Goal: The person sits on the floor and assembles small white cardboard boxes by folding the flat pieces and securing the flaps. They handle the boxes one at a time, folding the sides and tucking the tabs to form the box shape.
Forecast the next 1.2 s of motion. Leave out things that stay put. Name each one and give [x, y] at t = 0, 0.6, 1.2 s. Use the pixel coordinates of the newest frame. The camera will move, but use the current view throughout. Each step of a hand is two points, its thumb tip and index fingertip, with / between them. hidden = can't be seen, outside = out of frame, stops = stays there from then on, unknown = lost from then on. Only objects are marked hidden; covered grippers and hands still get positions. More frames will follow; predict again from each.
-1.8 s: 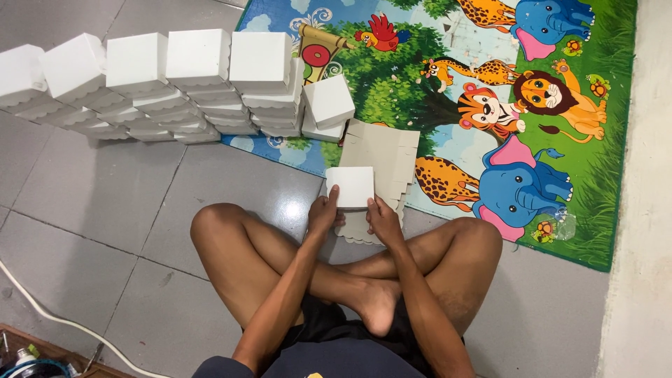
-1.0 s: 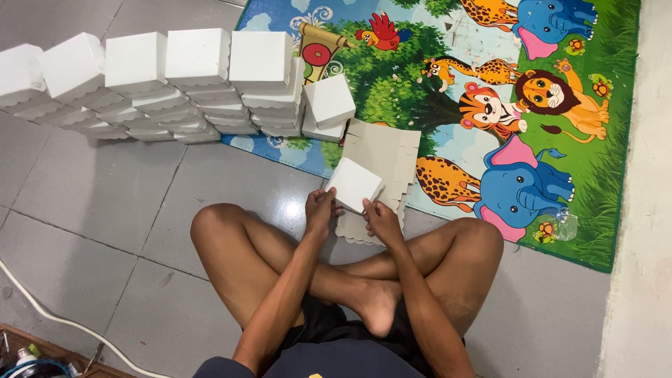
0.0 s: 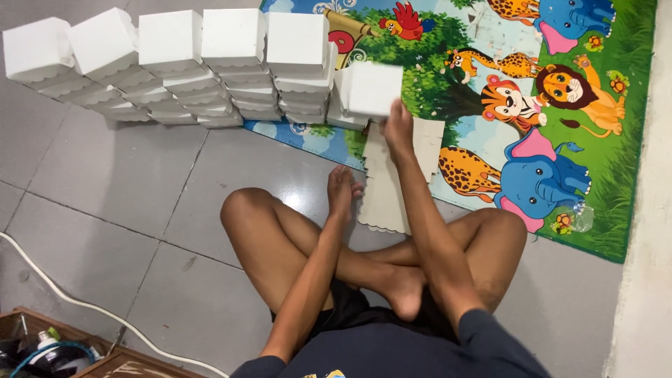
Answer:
white folded cardboard box: [373, 90] [355, 85] hidden
left hand: [350, 171]/[342, 168] [345, 168]/[337, 161] [229, 180]/[219, 168]
right hand: [398, 100]/[385, 102] [378, 83]/[386, 76] [411, 156]/[416, 145]

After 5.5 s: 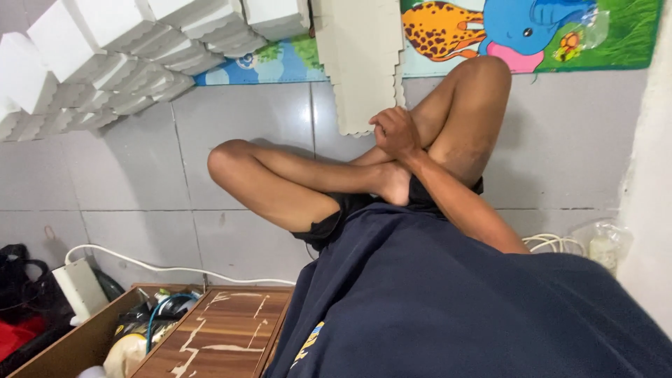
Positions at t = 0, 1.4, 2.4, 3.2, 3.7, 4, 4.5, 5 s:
scalloped cardboard box blank: [362, 53] [364, 73] [402, 128] [402, 82] [350, 81] [334, 78] [345, 72] [325, 79]
right hand: [380, 123]/[373, 125] [380, 94]/[392, 89] [475, 93]/[426, 76] [422, 99]/[420, 83] [378, 111]/[385, 88] [365, 128]/[370, 130] [361, 145]/[372, 160] [355, 147]/[355, 143]

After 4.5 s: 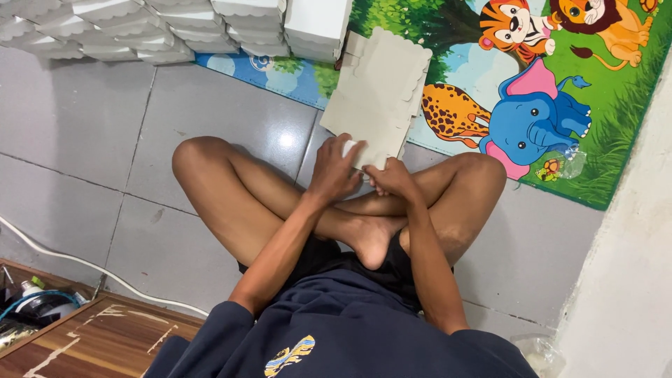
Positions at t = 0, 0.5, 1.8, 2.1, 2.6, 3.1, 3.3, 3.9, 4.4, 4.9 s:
scalloped cardboard box blank: [376, 100] [358, 98] [362, 87] [370, 92] [373, 94] [378, 95] [374, 96] stops
left hand: [360, 172]/[363, 144] [351, 156]/[354, 147] [350, 146]/[354, 147] [363, 151]/[366, 139] [357, 145]/[357, 134] [367, 156]/[371, 143] [364, 152]/[365, 141] [366, 157]/[371, 144] [362, 153]/[367, 142] [372, 168]/[373, 146]
right hand: [365, 168]/[371, 185] [362, 167]/[362, 164] [379, 143]/[379, 154] [373, 145]/[376, 157] [365, 151]/[371, 161] [375, 148]/[378, 159] [373, 149]/[377, 159] [378, 146]/[383, 158] [373, 146]/[374, 156] [373, 146]/[373, 158]

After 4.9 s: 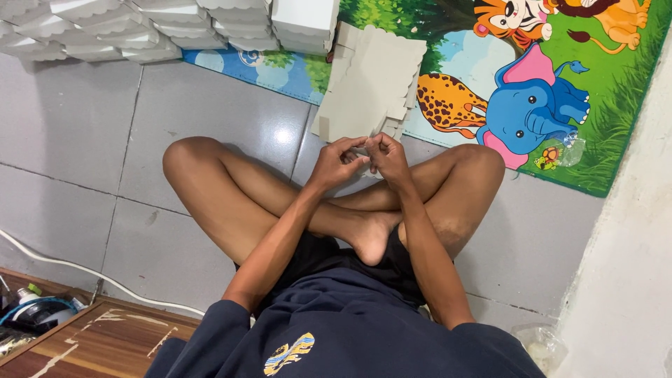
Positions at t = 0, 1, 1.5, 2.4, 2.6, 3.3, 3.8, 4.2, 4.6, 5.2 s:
scalloped cardboard box blank: [368, 89] [364, 82] [359, 84] [391, 142] [372, 196] [359, 167] [339, 162] [330, 155] [324, 143] [325, 140]
left hand: [367, 160]/[367, 137] [373, 154]/[369, 137] [374, 155]/[369, 140] [305, 132]/[312, 142] [303, 133]/[305, 142] [323, 128]/[328, 124] [353, 138]/[353, 141] [362, 154]/[379, 152] [364, 144]/[381, 147] [363, 143]/[369, 140]
right hand: [368, 138]/[368, 150] [374, 137]/[384, 130] [366, 147]/[380, 120] [384, 146]/[377, 148] [405, 129]/[374, 132] [407, 123]/[415, 114] [375, 145]/[370, 134] [381, 152]/[383, 145] [380, 150]/[382, 145] [372, 141]/[373, 143]

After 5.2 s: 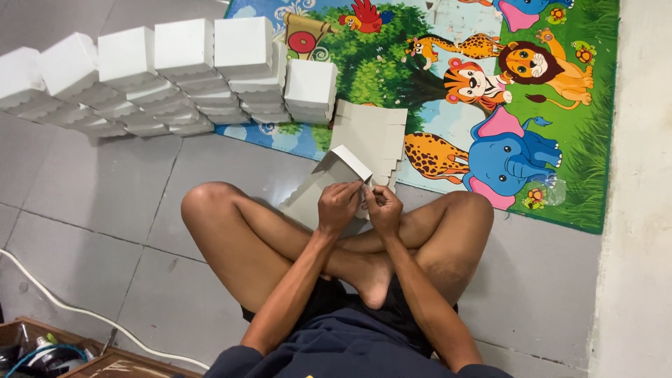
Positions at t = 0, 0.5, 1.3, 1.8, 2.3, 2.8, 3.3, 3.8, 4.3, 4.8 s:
scalloped cardboard box blank: [326, 189] [320, 196] [322, 194] [320, 197] [321, 196] [342, 176] [352, 174] stops
left hand: [357, 189]/[362, 187] [358, 192]/[362, 188] [358, 190]/[359, 187] [363, 203]/[362, 184] [364, 201]/[370, 194] [355, 214]/[358, 224] [331, 190]/[333, 186] [341, 215]/[321, 197] [330, 191]/[328, 170] [329, 179]/[331, 177]
right hand: [366, 189]/[367, 191] [368, 191]/[367, 192] [364, 191]/[364, 194] [364, 189]/[369, 194] [387, 178]/[370, 176] [407, 173]/[388, 161] [394, 192]/[405, 164] [399, 201]/[400, 166] [365, 190]/[382, 179] [372, 191]/[370, 174]

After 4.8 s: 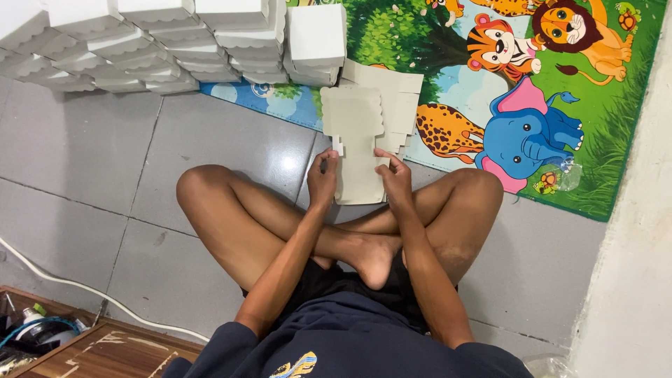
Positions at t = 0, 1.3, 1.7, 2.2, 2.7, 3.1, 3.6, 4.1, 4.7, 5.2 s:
scalloped cardboard box blank: [355, 146] [371, 186] [338, 171] [328, 154] [340, 171] [336, 176] [335, 182] [336, 183] [341, 181] [362, 155]
left hand: [333, 154]/[334, 150] [352, 169]/[333, 153] [380, 173]/[368, 162] [349, 159]/[348, 157] [361, 171]/[358, 164] [361, 172]/[355, 162] [360, 164]/[355, 156] [361, 161]/[357, 156] [366, 166]/[364, 165] [353, 179]/[356, 182]
right hand: [379, 168]/[378, 148] [389, 169]/[383, 159] [370, 170]/[366, 164] [360, 169]/[367, 168] [374, 162]/[371, 169] [372, 161]/[371, 169] [371, 164]/[370, 173] [372, 166]/[370, 166] [375, 164]/[372, 167] [401, 151]/[386, 155]

